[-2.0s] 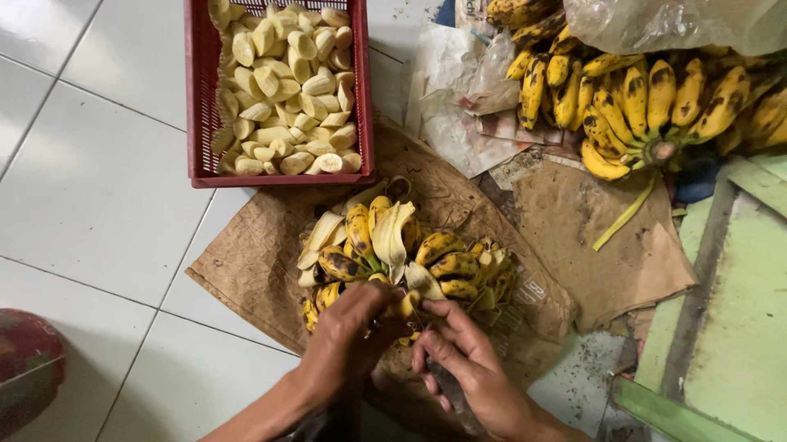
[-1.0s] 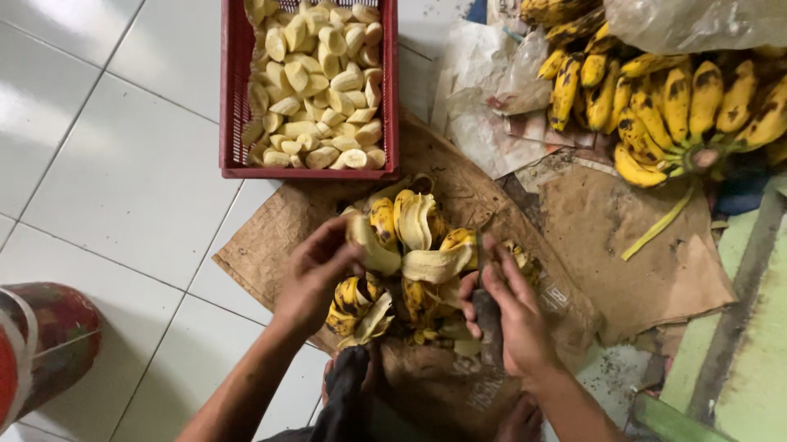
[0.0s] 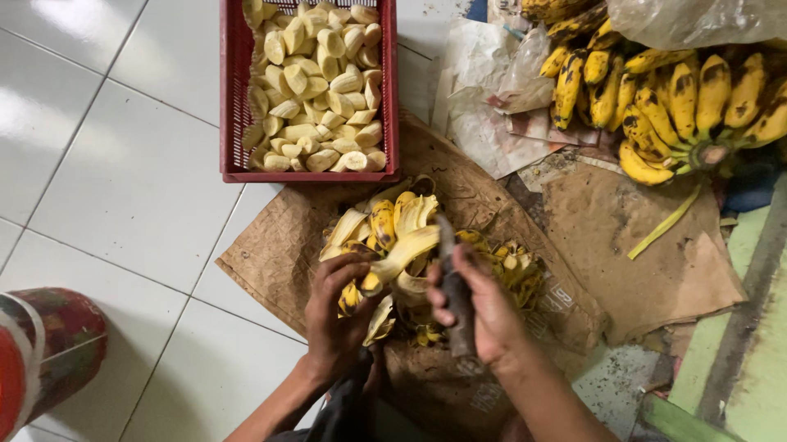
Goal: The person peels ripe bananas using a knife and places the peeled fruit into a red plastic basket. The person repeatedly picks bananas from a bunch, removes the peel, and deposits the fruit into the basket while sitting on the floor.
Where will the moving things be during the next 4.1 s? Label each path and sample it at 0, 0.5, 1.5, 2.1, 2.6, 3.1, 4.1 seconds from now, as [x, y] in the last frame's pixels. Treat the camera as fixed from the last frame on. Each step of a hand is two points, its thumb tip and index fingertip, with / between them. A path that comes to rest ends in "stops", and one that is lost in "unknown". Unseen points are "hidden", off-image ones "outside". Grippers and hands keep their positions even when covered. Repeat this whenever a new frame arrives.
dark-handled knife: [454, 287] [437, 306] [395, 309] [392, 321] [395, 322] [420, 332] [413, 304]
small ripe banana: [366, 280] [362, 287] [331, 243] [358, 259] [321, 212] [327, 142] [389, 239]
left hand: [384, 291]/[367, 266] [369, 301]/[354, 277] [329, 261]/[342, 222] [356, 279]/[364, 239] [336, 224]/[338, 205] [319, 124]/[339, 122] [389, 255]/[397, 225]
right hand: [462, 252]/[444, 242] [424, 285]/[402, 279] [386, 286]/[378, 243] [381, 297]/[385, 249] [386, 306]/[388, 262] [410, 302]/[404, 258] [400, 274]/[399, 232]

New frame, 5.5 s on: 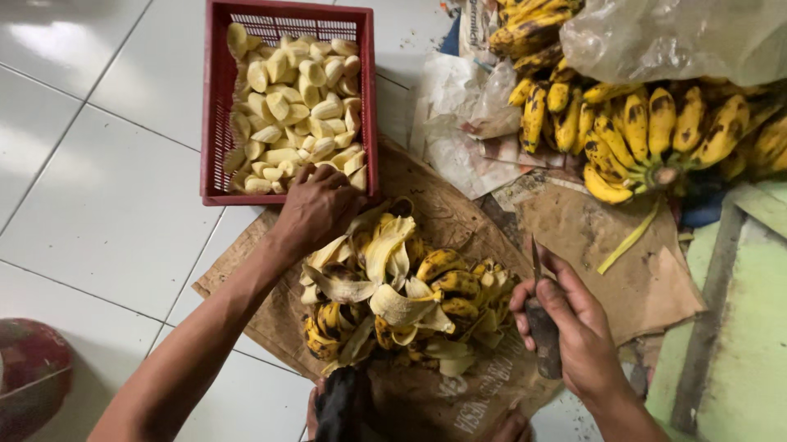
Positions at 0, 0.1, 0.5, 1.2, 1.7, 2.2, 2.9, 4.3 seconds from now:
dark-handled knife: [541, 309] [539, 310] [509, 338] [460, 358] [454, 342] [452, 314] [487, 308] [393, 318]
small ripe banana: [440, 263] [440, 263] [440, 271] [438, 291] [407, 298] [405, 281] [386, 287] [366, 245]
left hand: [363, 202]/[360, 197] [363, 204]/[363, 191] [448, 256]/[446, 227] [436, 318]/[444, 274] [415, 318]/[409, 282] [412, 295]/[421, 265] [401, 299]/[399, 275] [358, 264]/[369, 236]
right hand: [544, 282]/[531, 243] [542, 282]/[530, 247] [513, 301]/[489, 280] [464, 329]/[447, 304] [466, 306]/[439, 314] [451, 322]/[438, 276] [496, 271]/[489, 273] [384, 293]/[389, 246]

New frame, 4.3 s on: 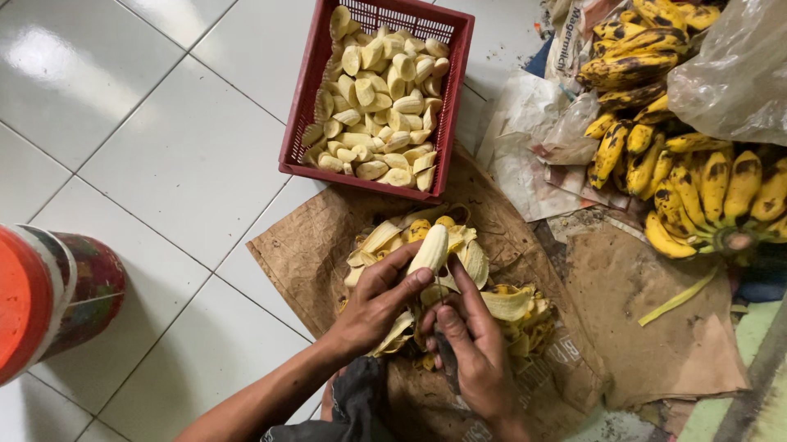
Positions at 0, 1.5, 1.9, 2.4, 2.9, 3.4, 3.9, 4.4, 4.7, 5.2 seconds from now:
dark-handled knife: [446, 335] [453, 303] [454, 303] [448, 301] [451, 302] [594, 328] [560, 387] [543, 403] [535, 419] [538, 379]
small ripe banana: [428, 254] [441, 234] [402, 154] [438, 221] [433, 174] hidden hidden hidden hidden hidden
small ripe banana: hidden hidden hidden hidden hidden hidden hidden [544, 340] [543, 353] [479, 301]
left hand: [426, 274]/[437, 248] [432, 249]/[443, 221] [392, 138]/[415, 128] [437, 234]/[445, 202] [423, 167]/[436, 170] [399, 202]/[409, 177] [545, 336]/[541, 284] [511, 354]/[543, 315] [516, 366]/[534, 333] [477, 320]/[476, 288]
right hand: [446, 309]/[453, 261] [451, 272]/[467, 226] [455, 270]/[463, 235] [447, 266]/[462, 223] [453, 264]/[457, 234] [620, 301]/[596, 276] [577, 353]/[553, 355] [560, 384]/[544, 341] [547, 381]/[530, 347] [553, 340]/[531, 337]

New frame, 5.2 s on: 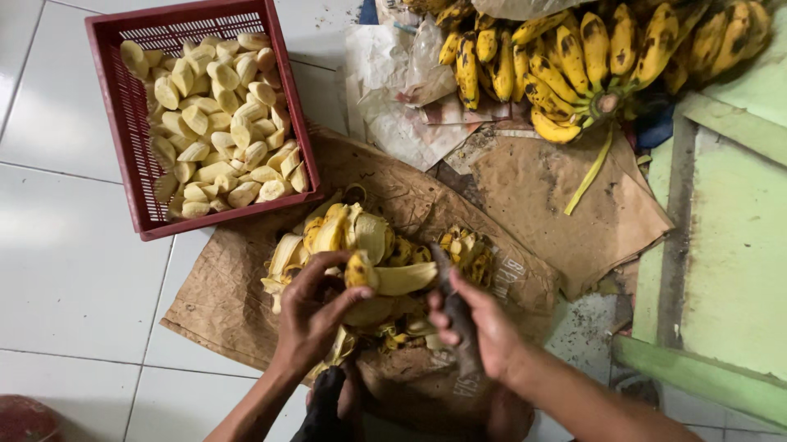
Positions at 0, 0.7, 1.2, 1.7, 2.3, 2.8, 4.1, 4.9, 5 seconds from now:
dark-handled knife: [456, 312] [435, 318] [457, 260] [428, 308] [371, 308] [356, 312] [359, 284] [352, 285] [349, 286]
small ripe banana: [359, 273] [384, 288] [363, 292] [364, 309] [296, 248] [307, 255] [315, 228] [306, 214] [306, 216]
left hand: [368, 291]/[361, 259] [380, 303]/[386, 269] [363, 308]/[362, 285] [361, 320]/[356, 294] [293, 265]/[302, 230] [306, 275]/[324, 239] [313, 243]/[323, 211] [306, 231]/[301, 192] [306, 233]/[301, 193]
right hand: [455, 272]/[438, 277] [430, 312]/[403, 276] [451, 225]/[442, 231] [421, 279]/[391, 294] [362, 285]/[346, 249] [338, 292]/[349, 242] [340, 255]/[347, 205] [330, 254]/[342, 203] [325, 257]/[335, 202]

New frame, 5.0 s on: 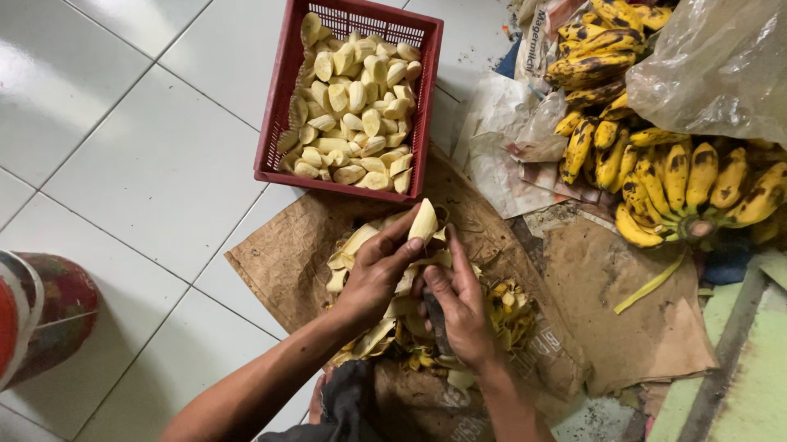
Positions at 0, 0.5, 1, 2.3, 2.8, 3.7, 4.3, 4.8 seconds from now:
dark-handled knife: [434, 304] [434, 303] [483, 336] [547, 428] [551, 427] [522, 376] [538, 341] [521, 388]
small ripe banana: [422, 227] [419, 244] hidden hidden hidden hidden hidden hidden
small ripe banana: hidden hidden hidden hidden [532, 356] [487, 337] [477, 343] [455, 360]
left hand: [420, 242]/[422, 205] [421, 252]/[430, 234] [332, 165]/[347, 143] [514, 355]/[530, 331] [522, 377]/[538, 342] [487, 355]/[499, 324] [482, 359]/[504, 352] [455, 374]/[457, 341]
right hand: [430, 270]/[445, 225] [424, 271]/[426, 232] [487, 302]/[480, 264] [565, 393]/[529, 405] [565, 391]/[542, 359] [522, 390]/[505, 339] [547, 310]/[524, 305] [534, 361]/[483, 366]

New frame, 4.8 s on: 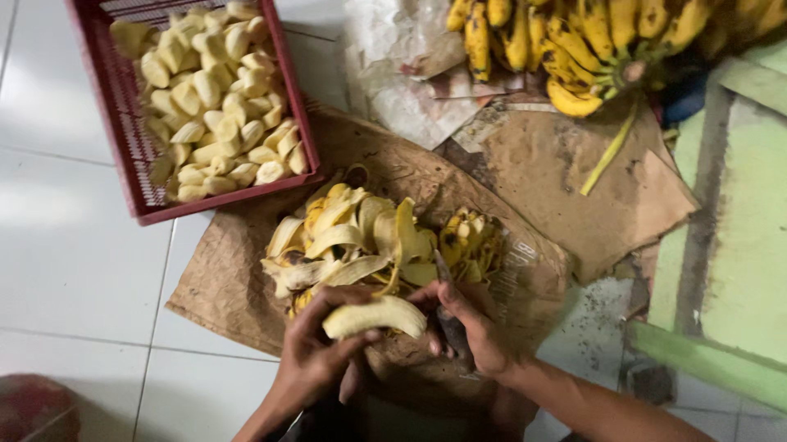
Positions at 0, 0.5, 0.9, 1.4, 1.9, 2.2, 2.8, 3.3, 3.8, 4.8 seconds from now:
dark-handled knife: [450, 313] [404, 301] [363, 299] [345, 304] [350, 264] [351, 262] [349, 264] [342, 274] [334, 273] [458, 275]
small ripe banana: [375, 316] [270, 272] [284, 243] [291, 247] [246, 175] [283, 180] [294, 195] [289, 198] [295, 214] hidden
left hand: [375, 331]/[365, 299] [284, 295]/[286, 249] [280, 259]/[295, 225] [286, 264]/[300, 226] [212, 152]/[251, 138] [281, 203]/[286, 172] [280, 201]/[299, 188] [288, 213]/[294, 182] [290, 227]/[302, 193] [198, 191]/[186, 167]
right hand: [450, 284]/[413, 307] [396, 285]/[375, 253] [353, 272]/[343, 236] [324, 286]/[330, 232] [327, 234]/[326, 195] [327, 231]/[333, 184] [321, 231]/[317, 202] [320, 246]/[330, 190] [313, 249]/[329, 189] [451, 250]/[439, 213]

